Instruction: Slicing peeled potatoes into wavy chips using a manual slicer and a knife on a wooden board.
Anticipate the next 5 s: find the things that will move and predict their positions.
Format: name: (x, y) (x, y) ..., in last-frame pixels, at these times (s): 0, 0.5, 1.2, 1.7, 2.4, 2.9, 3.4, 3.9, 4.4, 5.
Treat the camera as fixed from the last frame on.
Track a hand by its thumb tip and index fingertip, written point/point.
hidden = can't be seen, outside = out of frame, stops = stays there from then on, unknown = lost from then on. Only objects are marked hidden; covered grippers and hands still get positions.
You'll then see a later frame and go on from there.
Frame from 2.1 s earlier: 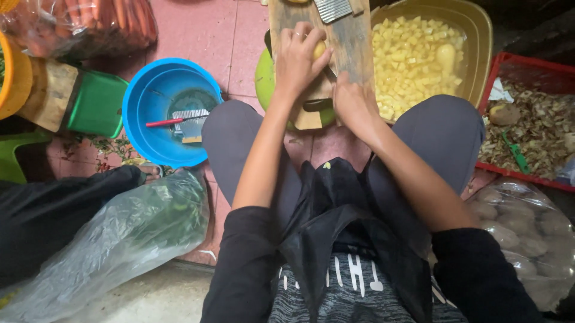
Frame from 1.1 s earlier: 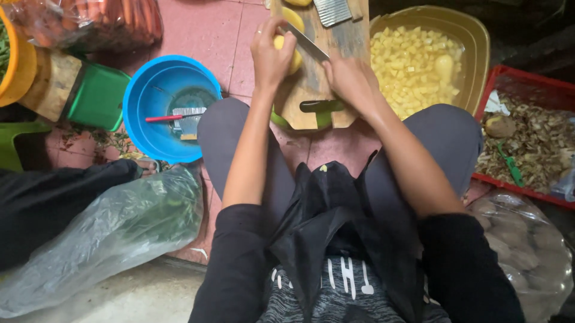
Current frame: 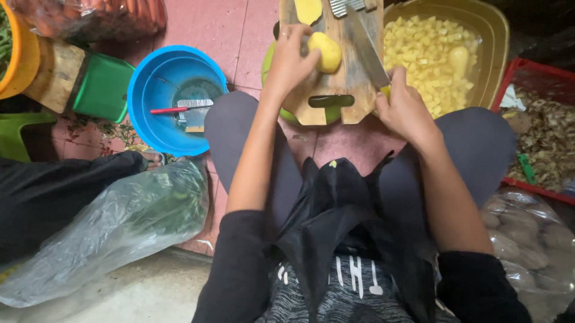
yellow-handled knife: (370, 58) (365, 74) (353, 76) (356, 77) (360, 79) (350, 71) (348, 76) (370, 99) (349, 76) (343, 74)
peeled potato: (324, 52) (332, 52) (335, 49) (335, 51) (334, 52) (334, 52) (333, 50) (331, 54) (328, 45) (327, 39)
left hand: (316, 51)/(309, 31) (343, 62)/(337, 39) (340, 64)/(338, 45) (341, 65)/(343, 46) (333, 64)/(332, 44) (334, 65)/(332, 43) (336, 69)/(337, 49) (322, 62)/(319, 47) (330, 62)/(326, 48) (327, 62)/(324, 49)
right hand: (383, 95)/(392, 80) (377, 106)/(390, 111) (357, 88)/(368, 91) (361, 97)/(374, 95) (372, 105)/(383, 111) (358, 96)/(373, 91) (350, 92)/(362, 92) (383, 132)/(399, 138) (359, 106)/(373, 109) (350, 101)/(369, 90)

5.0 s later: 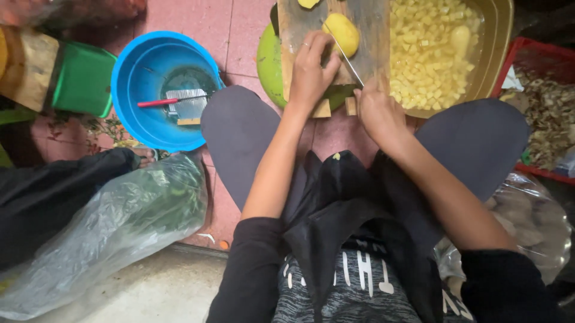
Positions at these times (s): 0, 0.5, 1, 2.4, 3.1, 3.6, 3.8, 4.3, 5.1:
yellow-handled knife: (349, 65) (355, 70) (398, 96) outside outside outside (441, 5) (376, 74) (359, 77)
peeled potato: (341, 34) (351, 44) (349, 48) (297, 20) (286, 12) stops
peeled potato: hidden hidden hidden outside outside outside (331, 9) (327, 38) (333, 41)
left hand: (334, 54)/(332, 39) (343, 51)/(345, 31) (351, 55)/(330, 4) (307, 40)/(267, 3) outside outside outside (331, 32)/(307, 22) (328, 29)/(321, 17)
right hand: (358, 95)/(378, 82) (355, 92)/(371, 86) (415, 134)/(423, 140) outside outside outside (439, 33)/(447, 24) (384, 109)/(390, 105) (368, 118)/(376, 119)

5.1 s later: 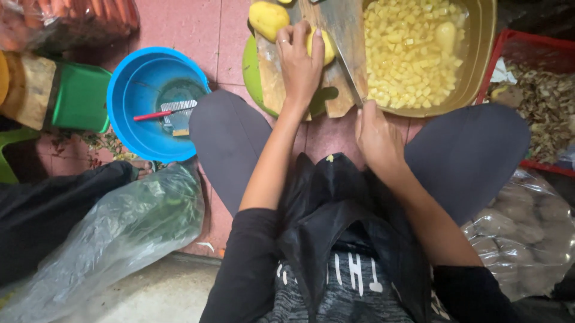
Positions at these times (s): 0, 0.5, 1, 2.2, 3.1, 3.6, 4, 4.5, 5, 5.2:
yellow-handled knife: (349, 77) (340, 67) (346, 87) (445, 57) (379, 60) (366, 66) (355, 65) (355, 60) (357, 60) (357, 51)
peeled potato: (322, 46) (321, 48) (322, 47) (324, 42) (336, 42) stops
right hand: (361, 114)/(369, 115) (346, 90)/(357, 76) (362, 116)/(371, 100) (440, 89)/(433, 102) (388, 94)/(393, 87) (378, 96)/(390, 102) (361, 86)/(370, 72) (363, 81)/(376, 80) (364, 83)/(377, 78) (370, 80)/(381, 80)

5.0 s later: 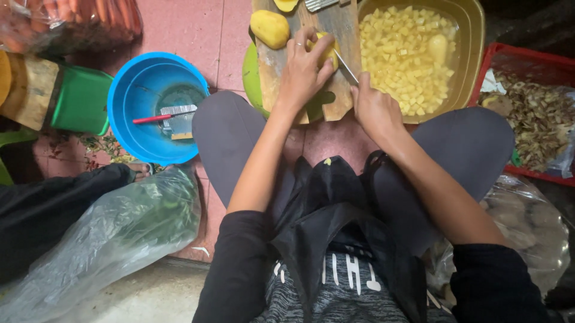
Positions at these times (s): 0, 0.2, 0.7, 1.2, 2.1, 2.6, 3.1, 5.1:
yellow-handled knife: (347, 68) (347, 59) (342, 68) (339, 73) (414, 29) hidden hidden hidden
peeled potato: (325, 51) (328, 53) (325, 53) (330, 52) (335, 57) (333, 45) (327, 40) outside
crinkle cutter with wooden handle: (323, 4) (323, 4) (323, 4) (323, 4) (323, 4) (323, 4) (323, 4) outside
left hand: (329, 62)/(331, 37) (325, 61)/(321, 39) (323, 62)/(320, 45) (328, 68)/(326, 48) (336, 77)/(327, 29) (347, 72)/(336, 32) (343, 66)/(332, 29) unknown
right hand: (354, 90)/(366, 86) (359, 87)/(370, 87) (358, 95)/(369, 99) (344, 88)/(355, 88) (425, 61)/(432, 64) unknown

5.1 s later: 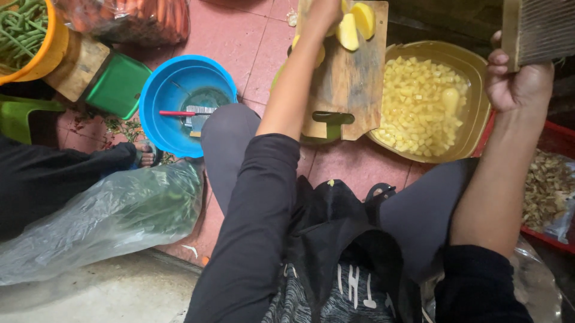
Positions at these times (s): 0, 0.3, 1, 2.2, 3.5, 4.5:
potato slice: hidden hidden (342, 99) (337, 91) (342, 81) (352, 85)
potato slice: hidden hidden (341, 94) (335, 86) (341, 77) (351, 82)
crinkle cutter with wooden handle: (532, 31) (523, 48) (367, 83) (351, 77) (364, 73) (370, 76)
right hand: (533, 35)/(520, 25) (533, 45)/(519, 30) (374, 88)/(380, 68) (355, 92)/(355, 69) (367, 80)/(377, 39) (375, 84)/(380, 57)

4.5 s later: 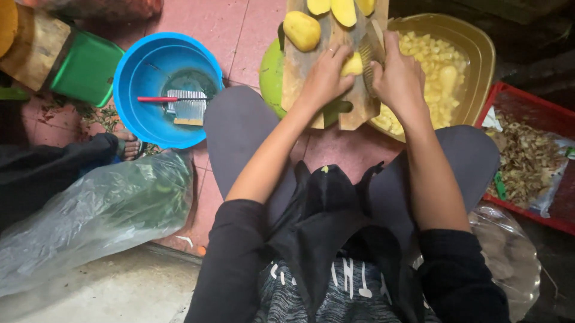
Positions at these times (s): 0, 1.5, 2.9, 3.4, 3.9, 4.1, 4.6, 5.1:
peeled potato: (343, 11) (343, 11) (343, 11) (343, 11) (343, 11) (343, 11) (343, 11) outside
potato slice: (352, 66) (343, 73) (360, 65) (360, 65) (360, 65) (363, 60) hidden hidden
potato slice: (352, 62) (343, 70) (359, 59) (359, 59) (359, 59) (362, 54) hidden hidden
crinkle cutter with wooden handle: (372, 54) (358, 53) (402, 47) (418, 45) (438, 48) (463, 46) (506, 26) (493, 29)
left hand: (349, 75)/(350, 53) (337, 77)/(344, 62) (338, 56)/(337, 48) (329, 61)/(328, 49) (334, 58)/(333, 43) (354, 71)/(337, 37) (439, 65)/(447, 29) (355, 8)/(352, 5)
right hand: (379, 64)/(386, 34) (366, 65)/(373, 39) (405, 43)/(427, 10) (426, 35)/(451, 8) (447, 38)/(479, 13) (469, 40)/(508, 5) (503, 32)/(539, 1) (491, 33)/(520, 6)

